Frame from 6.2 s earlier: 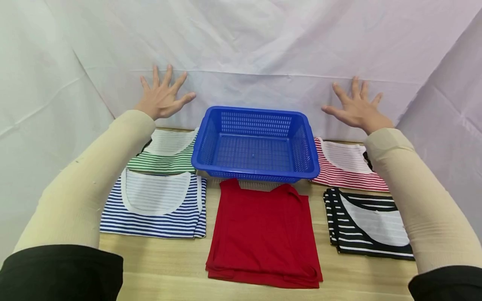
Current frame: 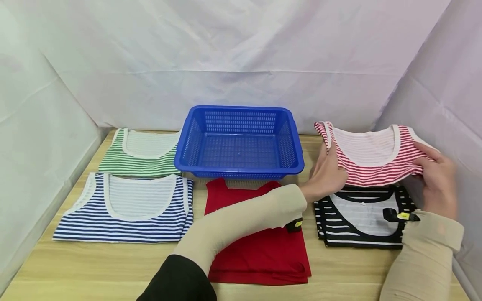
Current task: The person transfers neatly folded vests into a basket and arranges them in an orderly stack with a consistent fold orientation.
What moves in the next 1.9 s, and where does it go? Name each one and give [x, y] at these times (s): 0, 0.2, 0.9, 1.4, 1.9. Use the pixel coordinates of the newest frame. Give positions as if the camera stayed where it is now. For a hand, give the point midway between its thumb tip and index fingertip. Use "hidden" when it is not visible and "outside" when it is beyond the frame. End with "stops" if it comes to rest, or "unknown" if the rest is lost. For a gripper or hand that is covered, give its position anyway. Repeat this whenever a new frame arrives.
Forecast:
red and white striped vest: [371, 157] [377, 156] [359, 134] [332, 129] [307, 124]
left hand: [340, 152] [345, 150] [306, 131] [278, 127] [253, 120]
right hand: [414, 151] [422, 146] [412, 127] [383, 123] [359, 119]

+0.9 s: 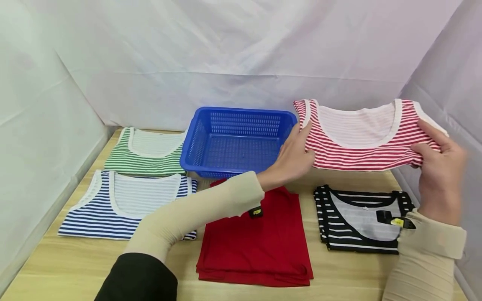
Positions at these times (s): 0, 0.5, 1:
red and white striped vest: [364, 138] [338, 133] [312, 127]
left hand: [311, 134] [284, 129] [259, 122]
right hand: [418, 132] [388, 127] [365, 123]

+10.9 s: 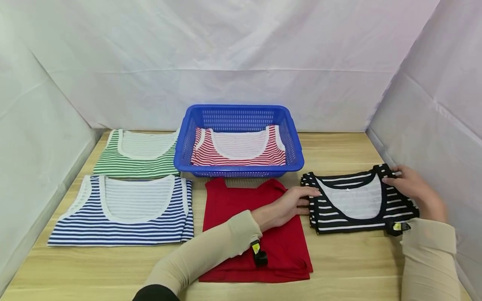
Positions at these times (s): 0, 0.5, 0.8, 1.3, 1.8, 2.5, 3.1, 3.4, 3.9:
black and white striped vest: [358, 202] [349, 198] [351, 197] [358, 196] [367, 190] [368, 176] [339, 162] [317, 153] [287, 138]
left hand: [322, 195] [314, 185] [318, 188] [322, 193] [327, 189] [320, 173] [290, 158] [269, 150] [239, 136]

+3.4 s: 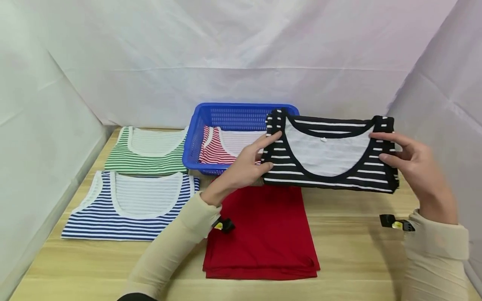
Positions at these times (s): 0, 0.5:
black and white striped vest: [330, 153] [300, 137]
left hand: [277, 149] [248, 135]
right hand: [379, 146] [353, 134]

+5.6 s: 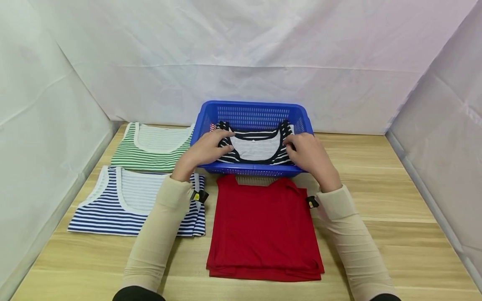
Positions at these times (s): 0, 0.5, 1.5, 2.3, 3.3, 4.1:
left hand: [234, 140] [236, 149] [235, 156] [236, 139] [230, 197] [223, 189]
right hand: [287, 143] [281, 148] [276, 153] [278, 147] [301, 202] [302, 190]

